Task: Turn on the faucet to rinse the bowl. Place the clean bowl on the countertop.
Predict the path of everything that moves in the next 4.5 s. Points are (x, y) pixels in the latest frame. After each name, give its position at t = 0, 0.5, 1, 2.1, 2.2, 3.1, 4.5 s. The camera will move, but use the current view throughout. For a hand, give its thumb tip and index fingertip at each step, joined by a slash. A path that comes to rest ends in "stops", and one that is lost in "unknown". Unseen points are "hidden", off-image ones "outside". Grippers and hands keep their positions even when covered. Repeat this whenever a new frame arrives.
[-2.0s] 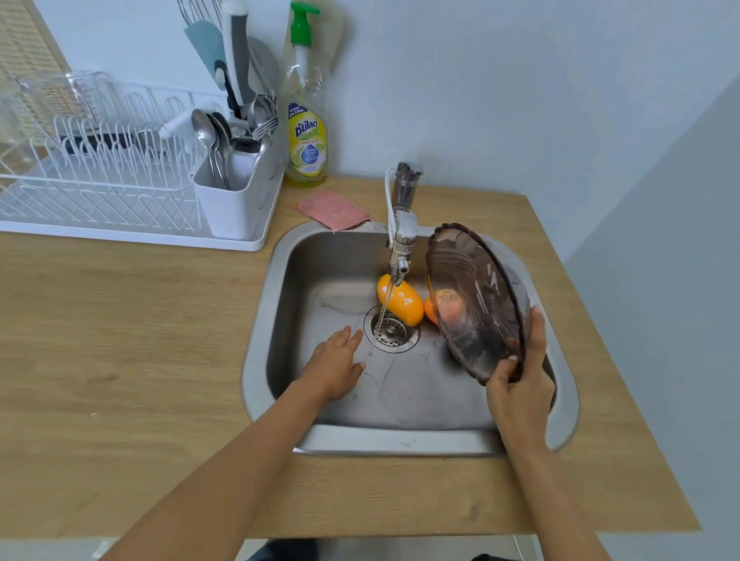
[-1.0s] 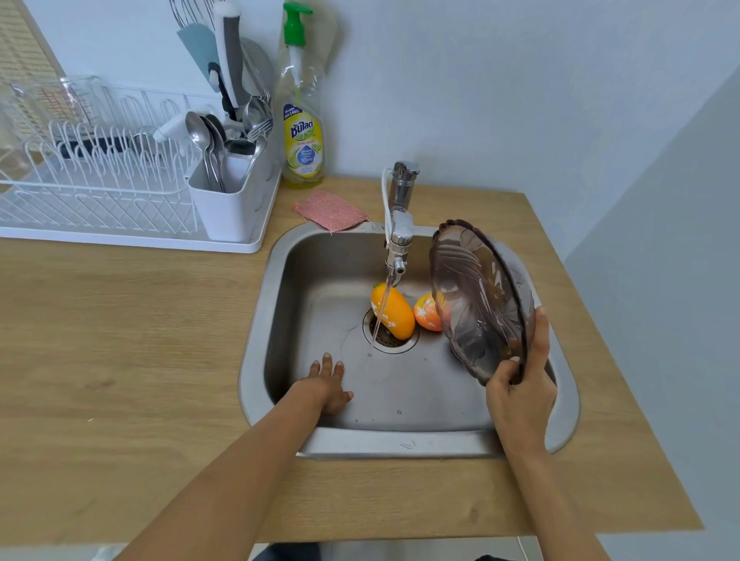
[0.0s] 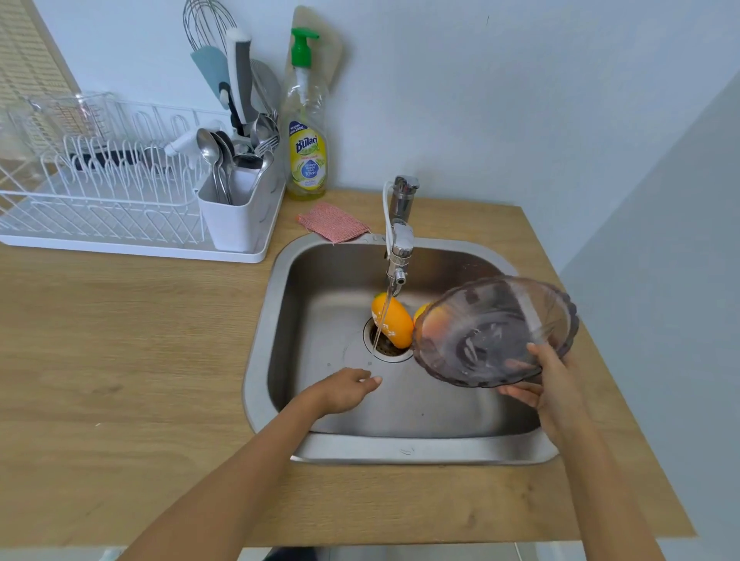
brown-tinted glass bowl: (495, 331) (458, 369) (401, 407) (160, 332) (159, 334) (143, 340) (126, 351)
left hand: (381, 375)/(369, 372) (383, 363)/(398, 366) (297, 400)/(316, 414) (40, 335)/(57, 330) (36, 339)/(55, 334) (50, 300)/(37, 294) (359, 318)/(353, 312)
right hand: (525, 346)/(526, 341) (529, 354)/(512, 357) (502, 376)/(468, 417) (224, 318)/(219, 315) (220, 320)/(219, 317) (282, 335)/(286, 341) (392, 310)/(394, 304)

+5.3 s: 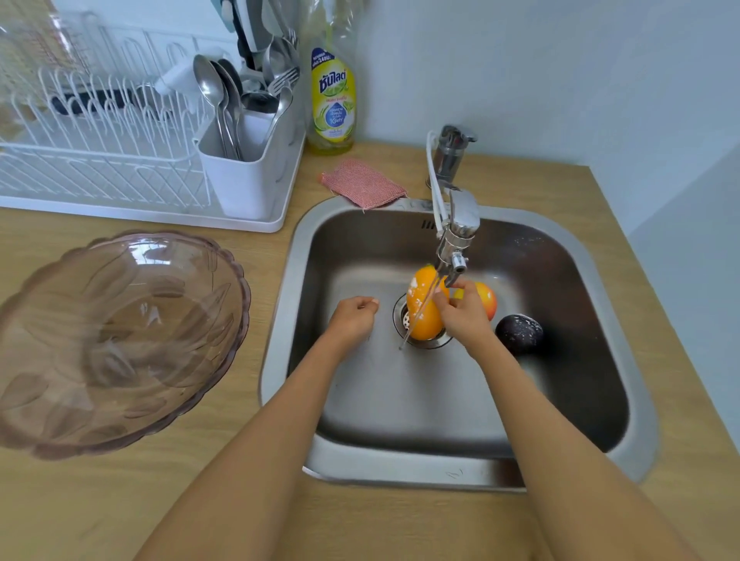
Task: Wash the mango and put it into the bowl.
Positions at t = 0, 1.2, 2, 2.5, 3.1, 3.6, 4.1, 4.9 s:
yellow-orange mango: (425, 303) (405, 335) (397, 336) (385, 317) (407, 333) (400, 325) (408, 331) (418, 328)
left hand: (375, 302)/(377, 303) (417, 347)/(400, 312) (403, 336)/(388, 312) (389, 308)/(374, 293) (406, 322)/(397, 305) (403, 307)/(391, 289) (398, 290)/(400, 286) (411, 314)/(401, 291)
right hand: (432, 286)/(443, 286) (401, 321)/(417, 303) (417, 312)/(414, 311) (403, 327)/(409, 298) (427, 308)/(426, 302) (415, 322)/(416, 305) (423, 327)/(422, 310) (431, 327)/(423, 317)

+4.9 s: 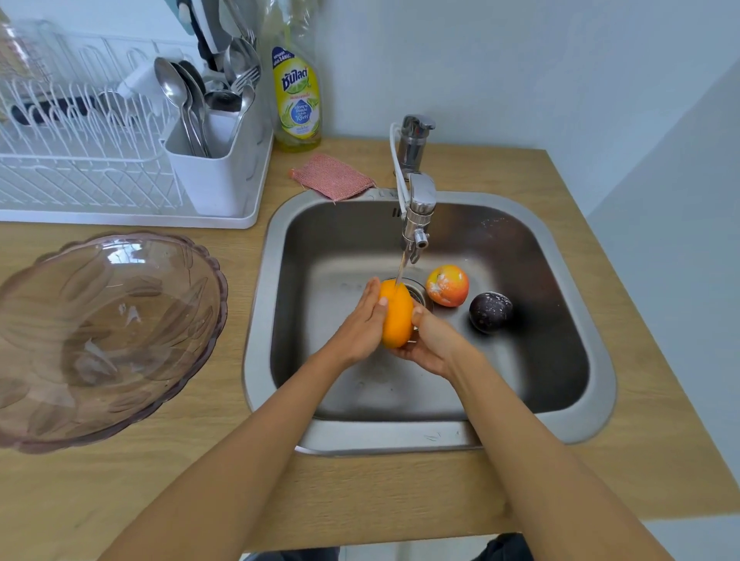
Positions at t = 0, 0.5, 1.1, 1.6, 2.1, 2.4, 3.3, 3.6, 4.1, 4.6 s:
yellow-orange mango: (397, 312) (388, 327) (394, 315) (378, 306) (400, 325) (388, 321) (379, 322) (363, 335) (351, 322) (352, 324)
left hand: (387, 297)/(377, 277) (393, 294)/(375, 293) (377, 283)/(371, 282) (367, 283)/(358, 284) (398, 307)/(385, 290) (380, 296)/(374, 296) (389, 317)/(356, 290) (365, 314)/(337, 306) (343, 306)/(332, 311) (343, 309)/(323, 300)
right hand: (407, 309)/(400, 301) (400, 309)/(398, 295) (409, 305)/(404, 298) (395, 302)/(397, 286) (410, 293)/(402, 305) (404, 293)/(398, 298) (400, 297)/(393, 301) (378, 320)/(368, 322) (370, 326)/(361, 323) (371, 315)/(362, 323)

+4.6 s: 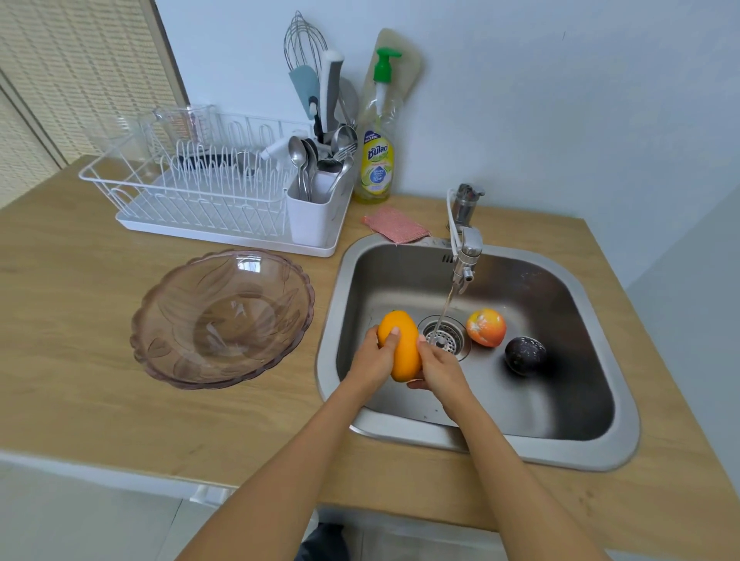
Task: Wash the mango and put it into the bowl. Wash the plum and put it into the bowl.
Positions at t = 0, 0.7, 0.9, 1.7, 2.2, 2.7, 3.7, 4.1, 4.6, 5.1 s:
yellow-orange mango: (400, 345) (402, 349) (401, 351) (276, 276) (261, 299) stops
dark purple plum: (525, 355) (525, 355) (525, 355) (525, 355) (525, 355) (525, 355) (525, 355) (525, 355) (526, 358) (497, 372)
left hand: (397, 327)/(379, 320) (403, 334)/(380, 331) (404, 336)/(380, 334) (272, 257)/(270, 267) (259, 281)/(244, 283) (260, 276)/(246, 284) (449, 358)/(443, 370) (505, 361)/(491, 356) (517, 352)/(509, 347) (482, 360)/(492, 367)
right hand: (419, 336)/(409, 344) (416, 341)/(414, 346) (415, 345)/(413, 351) (284, 255)/(286, 267) (267, 280)/(276, 302) (281, 274)/(283, 293) (495, 352)/(492, 353) (541, 356)/(551, 353) (543, 352)/(547, 353) (505, 379)/(506, 376)

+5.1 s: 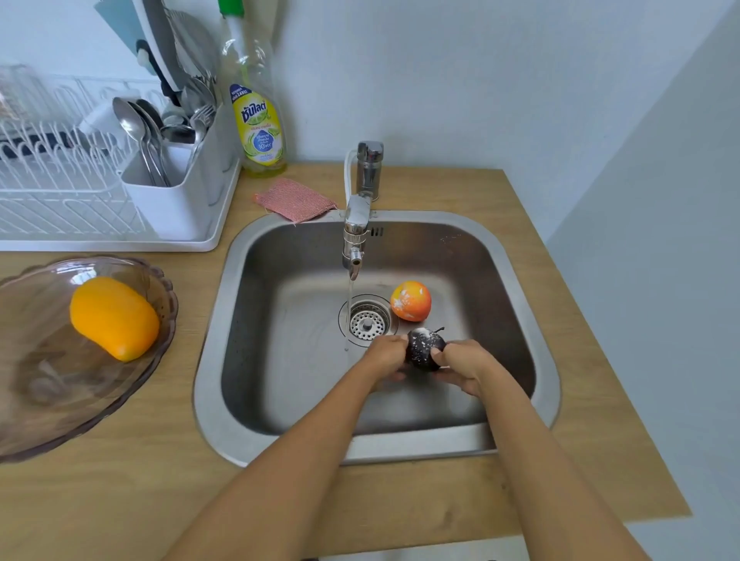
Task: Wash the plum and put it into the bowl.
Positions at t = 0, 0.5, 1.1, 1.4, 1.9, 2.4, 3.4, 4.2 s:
dark purple plum: (424, 349) (350, 333) (344, 326) (345, 331) (348, 332) (347, 329) (357, 337) (347, 335)
left hand: (406, 341)/(417, 346) (330, 324)/(335, 328) (332, 311)/(337, 312) (338, 317)/(339, 319) (339, 328)/(339, 317) (332, 331)/(336, 314) (343, 318)/(352, 314) (335, 317)/(341, 317)
right hand: (432, 357)/(435, 351) (362, 344)/(363, 330) (358, 322)/(355, 316) (349, 314)/(352, 319) (357, 313)/(352, 324) (363, 317)/(357, 327) (365, 317)/(355, 333) (357, 309)/(343, 337)

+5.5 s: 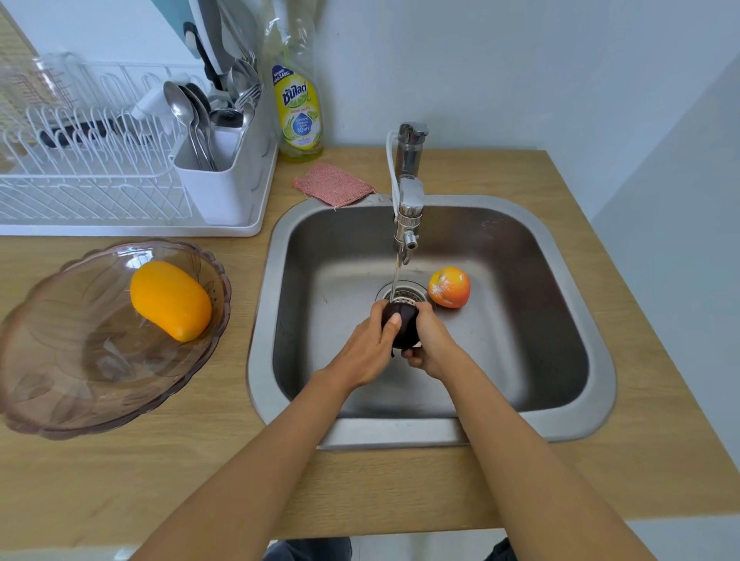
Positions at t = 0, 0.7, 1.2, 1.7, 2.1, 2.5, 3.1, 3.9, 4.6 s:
dark purple plum: (402, 324) (386, 313) (389, 316) (389, 317) (388, 318) (388, 314) (371, 329) (355, 321) (355, 332)
left hand: (395, 316)/(396, 306) (378, 286)/(385, 308) (380, 295)/(383, 306) (376, 290)/(396, 325) (369, 294)/(381, 312) (373, 293)/(374, 286) (362, 309)/(365, 315) (331, 301)/(345, 316) (330, 311)/(339, 323)
right hand: (417, 310)/(397, 325) (400, 295)/(391, 295) (398, 289)/(386, 312) (402, 295)/(389, 297) (414, 294)/(398, 316) (401, 303)/(394, 292) (379, 314)/(380, 316) (365, 308)/(363, 311) (365, 319)/(360, 322)

